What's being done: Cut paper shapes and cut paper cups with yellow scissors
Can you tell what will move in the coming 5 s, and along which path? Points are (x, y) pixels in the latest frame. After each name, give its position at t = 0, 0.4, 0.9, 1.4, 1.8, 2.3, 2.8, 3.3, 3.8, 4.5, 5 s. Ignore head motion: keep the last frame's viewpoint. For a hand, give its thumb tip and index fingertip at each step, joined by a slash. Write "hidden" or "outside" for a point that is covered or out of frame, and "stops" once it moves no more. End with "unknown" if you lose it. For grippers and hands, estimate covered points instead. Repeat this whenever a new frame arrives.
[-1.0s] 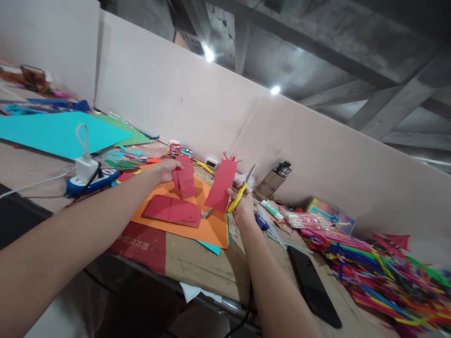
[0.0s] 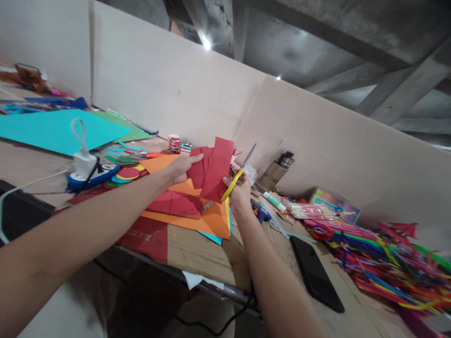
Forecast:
yellow-handled scissors: (238, 176) (255, 179) (242, 179) (252, 181) (246, 180) (247, 182) (241, 179) (240, 180) (242, 180) (223, 180) (233, 190)
long red paper strip: (218, 170) (234, 168) (220, 170) (232, 169) (226, 169) (226, 170) (219, 171) (220, 172) (222, 173) (214, 168) (174, 137)
bunch of red paper pieces: (199, 166) (187, 148) (204, 164) (199, 161) (200, 163) (204, 167) (205, 173) (207, 166) (207, 173) (208, 185) (180, 150)
left hand: (205, 157)/(208, 156) (183, 143)/(183, 143) (202, 154)/(204, 155) (200, 157)/(202, 150) (200, 159)/(203, 147) (205, 162)/(209, 157) (207, 163)/(216, 163) (213, 171)/(215, 164) (214, 176)/(217, 170) (219, 177)/(218, 174) (179, 136)/(181, 135)
right hand: (224, 178)/(236, 171) (239, 177)/(251, 174) (228, 179)/(239, 174) (236, 178)/(247, 176) (232, 179)/(243, 176) (232, 179)/(244, 178) (226, 180)/(237, 177) (226, 181)/(237, 176) (229, 181)/(240, 176) (216, 183)/(225, 171) (230, 189)/(230, 188)

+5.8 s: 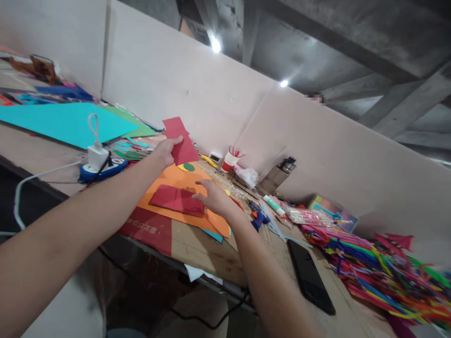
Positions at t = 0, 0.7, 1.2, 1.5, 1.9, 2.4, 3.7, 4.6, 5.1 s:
long red paper strip: (180, 139) (176, 134) (190, 145) (210, 161) (216, 169) (220, 167) (195, 204) (192, 207) (192, 207)
bunch of red paper pieces: (185, 150) (183, 146) (192, 158) (203, 180) (207, 187) (211, 186) hidden hidden hidden
stack of red paper sheets: (177, 200) (178, 197) (224, 176) (224, 173) (215, 181) (216, 174) (200, 207) (195, 210) (195, 210)
green paper circle: (189, 167) (189, 167) (189, 167) (189, 167) (189, 167) (189, 167) (189, 167) (190, 167) (200, 167)
left hand: (184, 137)/(186, 137) (181, 133)/(182, 133) (196, 147)/(198, 144) (213, 165)/(218, 164) (221, 172)/(222, 172) (221, 175)/(221, 174) (184, 150)/(184, 150) (171, 139)/(169, 139) (181, 146)/(179, 146)
right hand: (193, 196)/(194, 185) (186, 209)/(188, 197) (224, 179)/(228, 175) (225, 176)/(228, 172) (217, 178)/(221, 172) (221, 178)/(220, 175) (200, 199)/(202, 196) (189, 171)/(188, 169) (204, 164)/(199, 163)

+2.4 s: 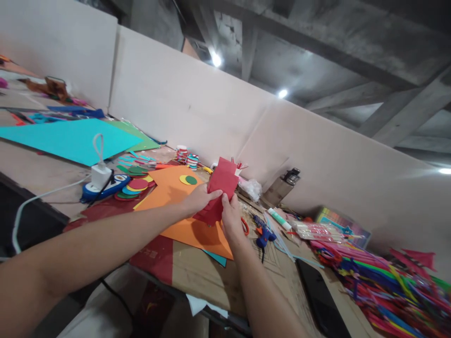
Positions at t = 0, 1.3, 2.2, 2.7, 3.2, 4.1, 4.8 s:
long red paper strip: (222, 183) (197, 224) (194, 227) stops
stack of red paper sheets: (218, 192) (202, 228) (197, 230) stops
green paper circle: (191, 179) (191, 179) (191, 180) (202, 179) (201, 177) hidden hidden
left hand: (224, 191)/(224, 189) (185, 164)/(185, 164) (173, 155)/(171, 154) (183, 160)/(180, 161) (201, 172)/(197, 175) (214, 185)/(211, 189) (211, 177)/(208, 182)
right hand: (223, 193)/(223, 190) (202, 216)/(204, 213) (191, 184)/(190, 182) (206, 177)/(201, 176) (206, 176)/(204, 178) unknown

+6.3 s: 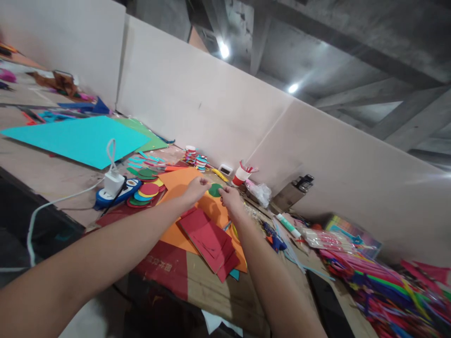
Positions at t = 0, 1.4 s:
left hand: (210, 185)/(209, 183) (224, 193)/(219, 197)
right hand: (218, 189)/(217, 192) (224, 198)/(224, 202)

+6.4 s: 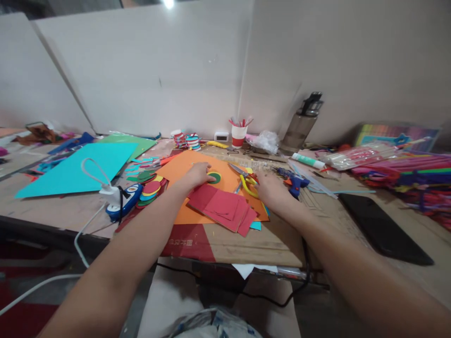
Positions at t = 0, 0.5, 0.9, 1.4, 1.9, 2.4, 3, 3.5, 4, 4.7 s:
yellow-handled scissors: (246, 183) (245, 181) (250, 166) (238, 179) (242, 179) stops
long red paper strip: (219, 207) (219, 207) (219, 207) (219, 207) (219, 207) (219, 207) (219, 207) (220, 206) (276, 162) (250, 173)
stack of red paper sheets: (222, 208) (222, 208) (222, 208) (222, 208) (222, 208) (222, 208) (222, 209) (223, 208) (277, 165) (251, 176)
green paper circle: (214, 177) (217, 178) (217, 177) (217, 178) (218, 179) (218, 179) (217, 177) (211, 162) (204, 164) (215, 187)
yellow paper circle: (216, 175) (217, 174) hidden hidden hidden hidden hidden (209, 170) (206, 171) hidden
left hand: (215, 180)/(211, 168) (217, 179)/(212, 170) (218, 180)/(212, 171) (219, 180)/(214, 173) (219, 181)/(214, 175) (217, 183)/(212, 177) (217, 183)/(208, 178) (213, 166)/(209, 166) (211, 167)/(209, 166) (232, 160)/(236, 175)

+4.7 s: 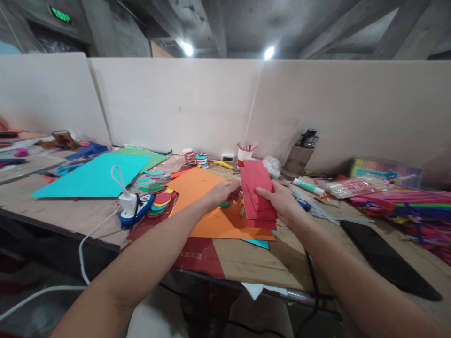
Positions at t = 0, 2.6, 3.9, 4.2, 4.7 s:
long red paper strip: (258, 192) hidden (271, 175) stops
stack of red paper sheets: (259, 195) hidden (271, 175) stops
left hand: (242, 179)/(244, 194) (223, 177)/(222, 179) (219, 179)/(219, 181) stops

